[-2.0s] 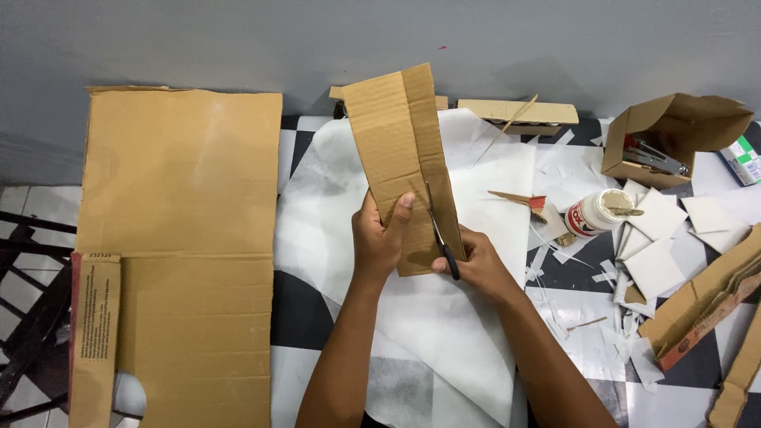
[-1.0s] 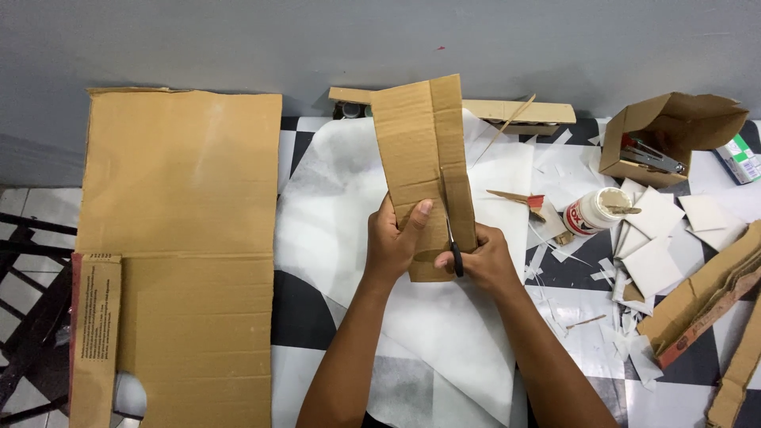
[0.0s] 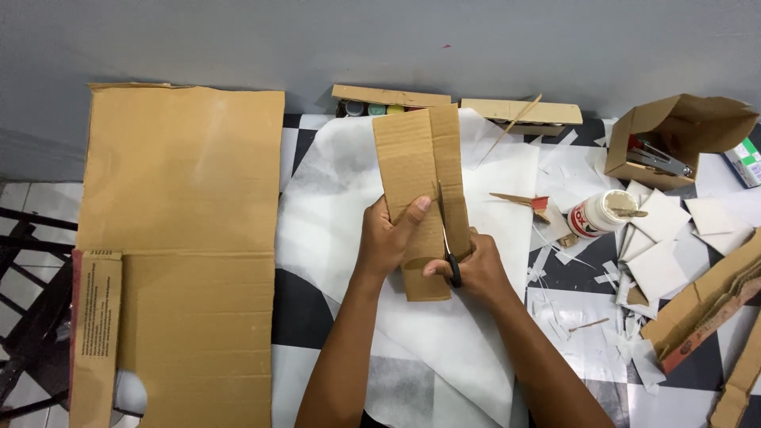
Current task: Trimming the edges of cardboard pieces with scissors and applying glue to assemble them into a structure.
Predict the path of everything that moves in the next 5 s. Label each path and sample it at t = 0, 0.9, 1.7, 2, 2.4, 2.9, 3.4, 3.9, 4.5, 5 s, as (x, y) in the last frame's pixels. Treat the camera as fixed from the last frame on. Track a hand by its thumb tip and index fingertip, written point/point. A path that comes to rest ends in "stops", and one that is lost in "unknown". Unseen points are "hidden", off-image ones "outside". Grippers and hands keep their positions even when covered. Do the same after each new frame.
black-handled scissors: (447, 243) (455, 240) (459, 237) (461, 235) (448, 237) (450, 241) (452, 239) stops
wide cardboard strip: (415, 204) (429, 216) (433, 217) (436, 217) (422, 225) (424, 227) (425, 231) (426, 232) (428, 238) (432, 243)
left hand: (428, 198)/(427, 196) (442, 211)/(442, 207) (447, 213)/(444, 215) (449, 215)/(445, 216) (439, 196)/(431, 191) (442, 204)/(437, 206) (442, 207)/(438, 207) (441, 209)/(439, 208) (443, 215)/(441, 217) (445, 225)/(441, 230)
right hand: (417, 267)/(446, 267) (425, 270)/(447, 262) (431, 257)/(462, 261) (430, 254)/(463, 259) (415, 268)/(451, 264) (414, 268)/(451, 260) (416, 266)/(448, 269) (418, 262)/(450, 269) (417, 257)/(435, 263) (422, 262)/(456, 266)

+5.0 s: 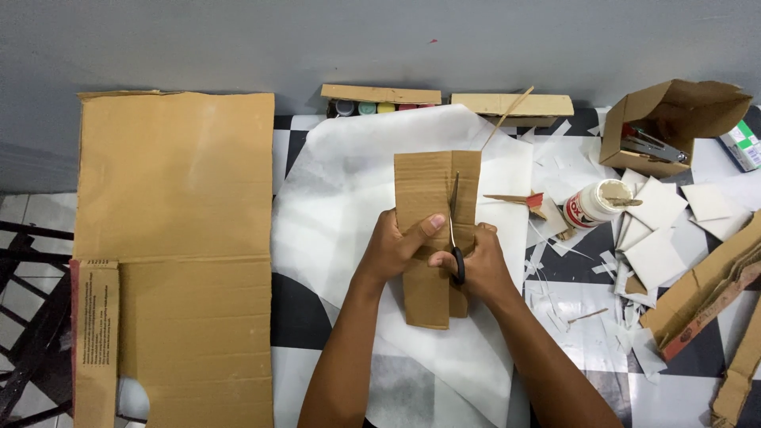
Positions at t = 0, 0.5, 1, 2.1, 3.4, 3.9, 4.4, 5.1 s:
black-handled scissors: (453, 235) (458, 229) (461, 227) (508, 200) (512, 316) (489, 301) stops
wide cardboard strip: (428, 239) (433, 241) (435, 244) (448, 263) (399, 198) (404, 198) (410, 199) (435, 208)
narrow cardboard strip: hidden hidden hidden (512, 253) (590, 363) (607, 351) (598, 379) (598, 379)
white square piece: (653, 260) (653, 260) (653, 260) (653, 260) (653, 260) (653, 260) (662, 264) (450, 181)
left hand: (440, 221)/(437, 226) (444, 226)/(440, 232) (450, 228)/(445, 234) (470, 247)/(462, 249) (383, 185)/(377, 159) (389, 192)/(384, 167) (392, 194)/(398, 173) (424, 206)/(421, 177)
right hand: (419, 258)/(453, 262) (423, 253)/(456, 263) (429, 246)/(457, 258) (475, 216)/(493, 228) (533, 362)/(528, 265) (531, 337)/(530, 274) (656, 273)/(695, 248) (469, 201)/(488, 164)

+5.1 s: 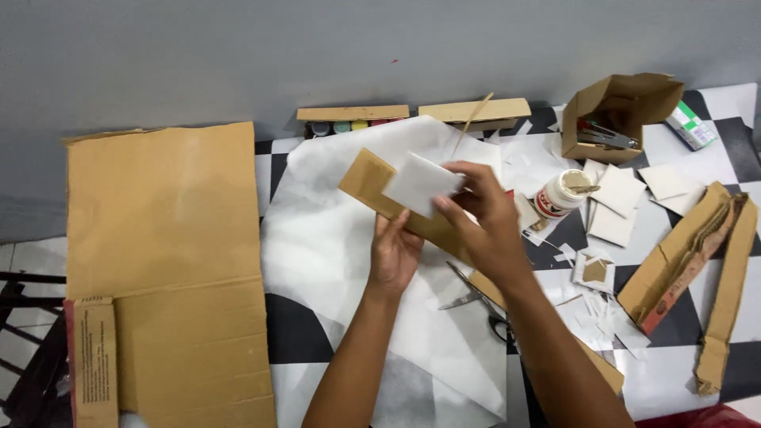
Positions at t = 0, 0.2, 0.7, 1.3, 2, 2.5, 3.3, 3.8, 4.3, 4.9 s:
wide cardboard strip: (414, 212) (420, 211) (436, 198) (449, 186) (443, 177) (439, 174) (429, 183) (430, 184) (420, 163) (427, 160)
narrow cardboard strip: (547, 332) (547, 332) (547, 332) (547, 332) (547, 332) (547, 332) (547, 332) (547, 332) (547, 332) (521, 316)
white square piece: (422, 184) (379, 177) (374, 197) (372, 199) (372, 194) (371, 198) (362, 208) (366, 207) (356, 200) (363, 199)
left hand: (404, 211)/(398, 184) (413, 207)/(404, 184) (341, 200)/(359, 175) (359, 197)/(369, 180) (363, 200)/(363, 186) (365, 199)/(367, 185) (356, 202)/(354, 191) (359, 199)/(362, 190) (353, 196)/(351, 186) (361, 198)/(354, 182)
right hand: (440, 200)/(453, 165) (397, 181)/(408, 156) (392, 189)/(385, 169) (375, 218)/(374, 193) (375, 213)/(380, 188) (376, 218)/(376, 190) (398, 221)/(384, 180) (391, 224)/(373, 184) (468, 247)/(458, 204) (522, 305)/(520, 303)

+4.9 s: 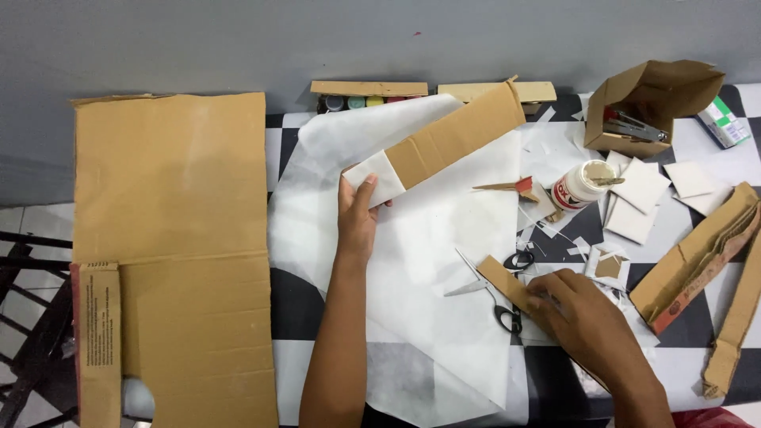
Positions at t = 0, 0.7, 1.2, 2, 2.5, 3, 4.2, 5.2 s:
black-handled scissors: (490, 285) (490, 285) (488, 300) (474, 252) (429, 221) stops
wide cardboard strip: (445, 143) (446, 144) (445, 139) (449, 135) (458, 136) (456, 137) (457, 142) (466, 145)
narrow cardboard strip: (535, 309) (574, 282) (592, 302) stops
left hand: (373, 177)/(367, 161) (375, 178)/(365, 158) (372, 179)/(359, 155) (370, 175)/(365, 164) (377, 176)/(370, 163) (372, 178)/(368, 170) (371, 187)/(368, 179) (375, 184)/(374, 175)
right hand: (532, 298)/(530, 297) (567, 277)/(563, 240) (516, 326)/(507, 285) (477, 298)/(472, 253) (428, 250)/(422, 209) (426, 246)/(419, 204) (423, 247)/(417, 204) (429, 250)/(416, 211)

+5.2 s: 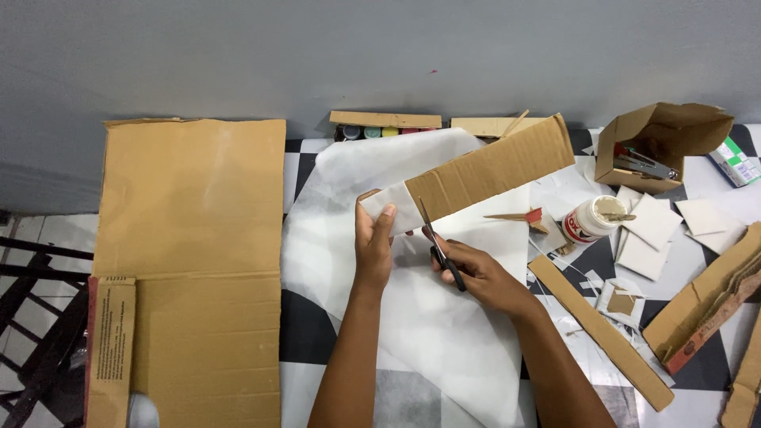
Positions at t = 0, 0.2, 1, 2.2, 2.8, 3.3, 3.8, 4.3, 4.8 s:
wide cardboard strip: (478, 172) (478, 175) (474, 168) (481, 176) (489, 177) (488, 177) (493, 179) (472, 170) (462, 192)
white square piece: (391, 209) (392, 209) (393, 207) (398, 209) (403, 210) (401, 209) (407, 212) (404, 210) (388, 215)
left hand: (389, 207)/(388, 198) (388, 203)/(387, 194) (392, 203)/(390, 196) (398, 205)/(396, 195) (403, 206)/(403, 195) (399, 205)/(399, 193) (409, 208)/(406, 196) (411, 207)/(408, 200) (385, 207)/(382, 201)
right hand: (439, 273)/(427, 233) (437, 275)/(429, 230) (432, 266)/(424, 227) (435, 264)/(429, 227) (434, 262)/(432, 227) (435, 263)/(433, 228) (439, 260)/(436, 229) (435, 258)/(435, 227) (428, 275)/(421, 240)

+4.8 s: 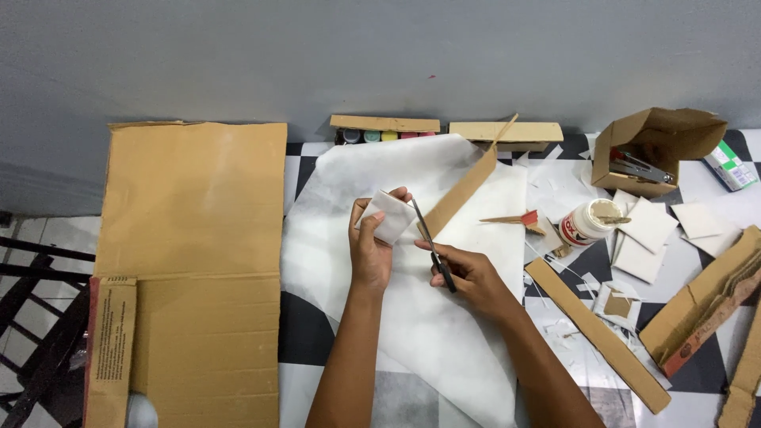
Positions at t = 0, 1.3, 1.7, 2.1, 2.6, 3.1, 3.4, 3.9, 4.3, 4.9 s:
black-handled scissors: (430, 244) (618, 182) (740, 225) (539, 256) (497, 249) (499, 259) stops
wide cardboard strip: (460, 195) (650, 180) (726, 279) (701, 273) stops
white square piece: (388, 218) (393, 220) (408, 224) (405, 231) (418, 231) (426, 238) (439, 235) (457, 222) (454, 226) (534, 237)
left hand: (384, 210)/(381, 205) (381, 212)/(402, 192) (407, 212)/(419, 196) (401, 216)/(421, 205) (428, 226)/(428, 199) (446, 239)/(439, 213) (412, 214)/(427, 205) (422, 216)/(423, 212) (419, 223)/(418, 209) (402, 212)/(401, 205)
right hand: (427, 278)/(420, 242) (637, 208)/(646, 148) (748, 250)/outside (549, 295)/(545, 251) (513, 280)/(514, 245) (451, 266)/(455, 245) (459, 244)/(464, 237) (476, 236)/(482, 231) (471, 238)/(482, 230) (561, 242)/(570, 234)

